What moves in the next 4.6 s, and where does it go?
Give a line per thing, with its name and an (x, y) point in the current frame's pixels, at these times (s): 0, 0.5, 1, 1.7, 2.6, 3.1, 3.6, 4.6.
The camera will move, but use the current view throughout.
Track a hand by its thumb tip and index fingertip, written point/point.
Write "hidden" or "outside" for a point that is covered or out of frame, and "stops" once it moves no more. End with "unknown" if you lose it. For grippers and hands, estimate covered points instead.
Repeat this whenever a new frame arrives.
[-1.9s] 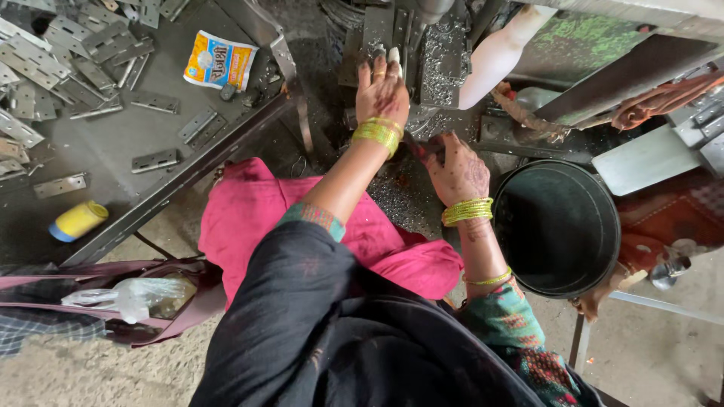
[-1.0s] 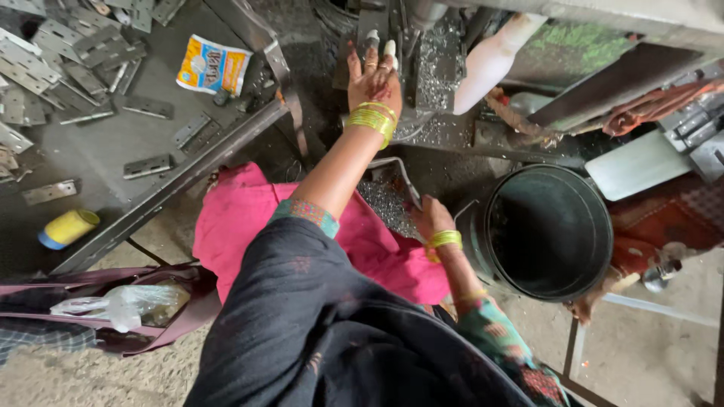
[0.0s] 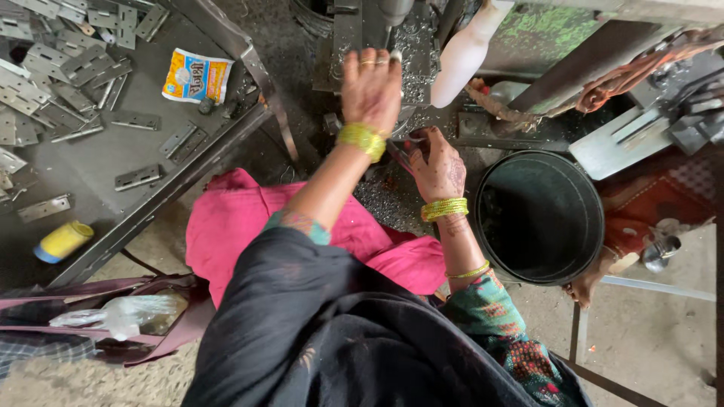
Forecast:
bent metal lever handle: (397, 151) (391, 154) (389, 175) (387, 181) (384, 183) (381, 183) (375, 162) (402, 174)
folded steel hinge: (138, 177) (138, 177) (138, 177) (138, 177) (138, 177) (138, 177) (138, 177) (347, 184)
left hand: (381, 87)/(384, 71) (365, 97)/(362, 85) (346, 68)/(343, 46) (358, 80)/(360, 62) (356, 69)/(357, 55) (360, 51)/(356, 26) (153, 132)/(162, 147) (341, 201)/(337, 183)
right hand: (412, 151)/(418, 138) (411, 159)/(416, 147) (393, 197)/(405, 198) (386, 201)/(399, 201) (384, 200)/(397, 202) (379, 203)/(393, 202) (392, 170)/(398, 163) (354, 217)/(348, 182)

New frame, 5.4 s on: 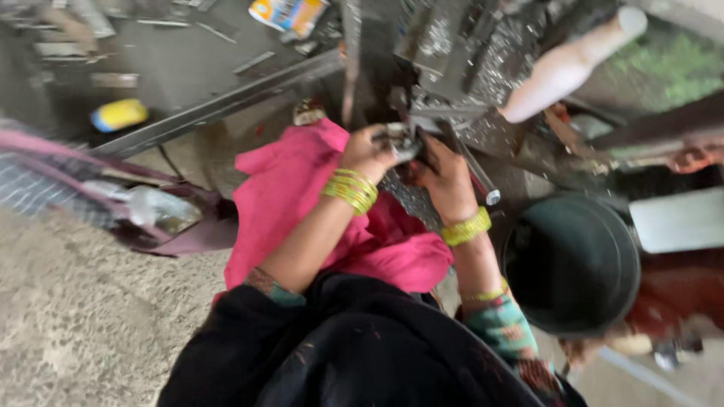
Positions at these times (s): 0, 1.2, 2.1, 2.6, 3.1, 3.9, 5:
bent metal lever handle: (469, 165) (469, 165) (453, 163) (455, 157) (455, 156) (448, 175) (448, 171)
folded steel hinge: (399, 144) (435, 117) hidden hidden hidden hidden hidden
left hand: (402, 153)/(402, 133) (424, 111)/(428, 104) (461, 61)/(460, 44) (458, 73)/(467, 48) (459, 61)/(468, 49) (462, 54)/(469, 31) (466, 19)/(468, 8)
right hand: (414, 166)/(415, 133) (451, 143)/(477, 101) (451, 190)/(463, 186) (456, 182)/(469, 185) (453, 183)/(470, 186) (448, 195)/(457, 200) (441, 191)/(454, 196)

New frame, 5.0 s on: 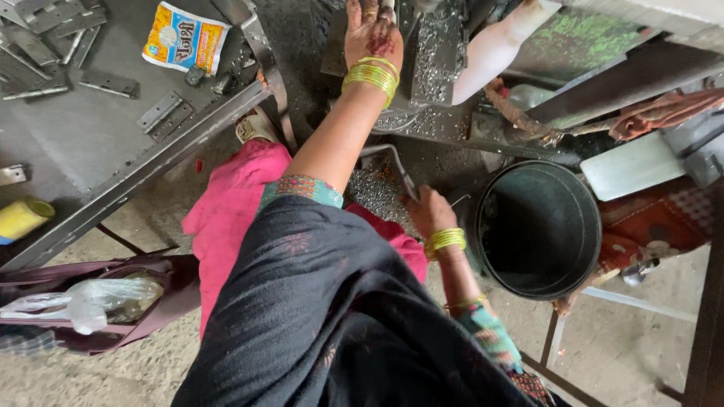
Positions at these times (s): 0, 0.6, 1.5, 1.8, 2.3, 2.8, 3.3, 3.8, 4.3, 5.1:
bent metal lever handle: (404, 174) (409, 153) (409, 148) (402, 169) (403, 172) (399, 181) (403, 170) (404, 161) (412, 163) (401, 186)
open steel hinge: (165, 116) (165, 116) (165, 116) (165, 116) (165, 116) (165, 116) (165, 116) (169, 106) (395, 70) hidden
left hand: (382, 20)/(381, 6) (372, 100)/(382, 73) (384, 72)/(382, 49) (383, 65)/(382, 31) (381, 62)/(382, 31) (392, 48)/(389, 19) (290, 86)/(285, 67) (179, 108)/(157, 90) (393, 91)/(389, 78) (364, 47)/(367, 28)
right hand: (402, 197)/(416, 197) (433, 149)/(445, 132) (423, 154)/(430, 137) (405, 192)/(422, 191) (406, 196)/(419, 197) (398, 198)/(414, 203) (420, 184)/(433, 172) (424, 158)/(430, 150) (427, 162)/(431, 154) (398, 197)/(411, 200)

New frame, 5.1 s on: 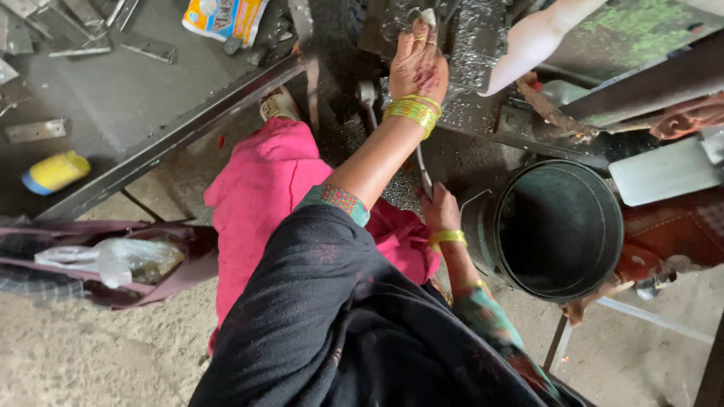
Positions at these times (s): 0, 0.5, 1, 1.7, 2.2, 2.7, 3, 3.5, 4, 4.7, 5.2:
bent metal lever handle: (423, 173) (425, 170) (423, 169) (430, 154) (447, 141) (439, 130) (434, 139) (424, 160) (425, 161) (419, 168) (420, 169)
left hand: (402, 26)/(406, 6) (418, 43)/(419, 24) (431, 38)/(430, 15) (414, 38)/(417, 25) (442, 56)/(446, 32) (414, 75)/(413, 53) (422, 60)/(421, 39) (415, 43)/(418, 13) (422, 51)/(420, 27) (422, 56)/(422, 37) (425, 34)/(429, 8)
right hand: (419, 185)/(432, 189) (418, 186)/(433, 192) (417, 186)/(432, 192) (439, 177)/(462, 164) (464, 121)/(473, 116) (449, 137)/(460, 126) (445, 151)/(455, 138) (423, 182)/(436, 186) (422, 185)/(436, 189) (408, 188)/(422, 194) (413, 190)/(426, 194)

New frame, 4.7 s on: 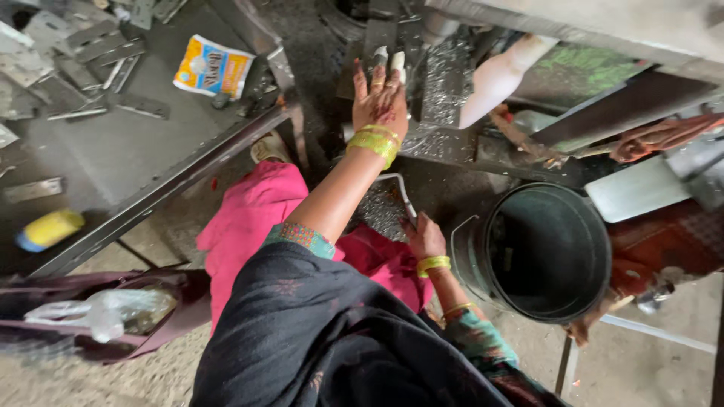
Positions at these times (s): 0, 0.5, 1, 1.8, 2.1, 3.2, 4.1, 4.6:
bent metal lever handle: (406, 200) (408, 200) (422, 179) (442, 158) (442, 158) (426, 175) (416, 188) (410, 200)
steel hinge with holes: (143, 106) (143, 106) (167, 113) (212, 125) (345, 167) (404, 95) hidden hidden
left hand: (399, 98)/(398, 81) (400, 80)/(402, 56) (183, 97)/(160, 83) (215, 142)/(209, 121) (336, 181)/(341, 161) (399, 121)/(399, 112) (397, 110)/(395, 85) (399, 98)/(398, 81)
right hand: (397, 220)/(412, 225) (402, 221)/(416, 224) (448, 171)/(463, 165) (382, 180)/(384, 165) (358, 179)/(359, 165) (444, 189)/(443, 177) (420, 213)/(430, 205) (406, 219)/(423, 225)

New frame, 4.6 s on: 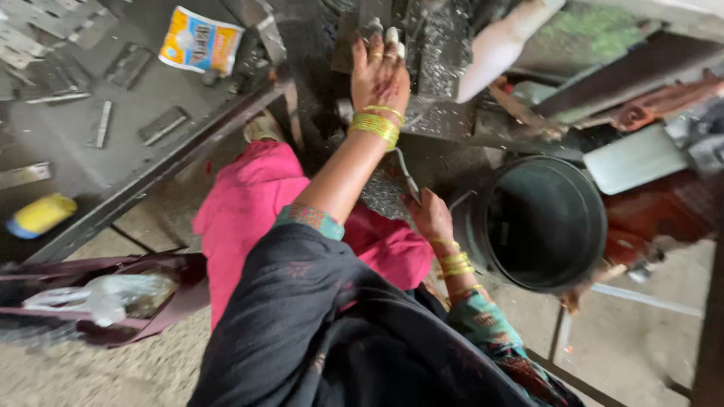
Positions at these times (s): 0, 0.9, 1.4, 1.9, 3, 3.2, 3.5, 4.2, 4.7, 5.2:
bent metal lever handle: (407, 176) (407, 173) (407, 172) (410, 171) (413, 164) (406, 177) (414, 148) (422, 145) (413, 141) (417, 148)
left hand: (394, 70)/(392, 52) (393, 74)/(392, 53) (390, 74)/(390, 67) (397, 63)/(400, 45) (395, 48)/(398, 27) (396, 43)/(396, 19) (384, 73)/(390, 47) (401, 83)/(402, 68) (403, 69)/(400, 59) (399, 71)/(393, 53)
right hand: (403, 195)/(421, 201) (403, 194)/(418, 202) (404, 196)/(420, 202) (410, 196)/(424, 201) (416, 192)/(430, 195) (403, 200)/(415, 202) (433, 161)/(451, 137) (436, 133)/(450, 119) (432, 136)/(441, 126) (422, 162)/(436, 138)

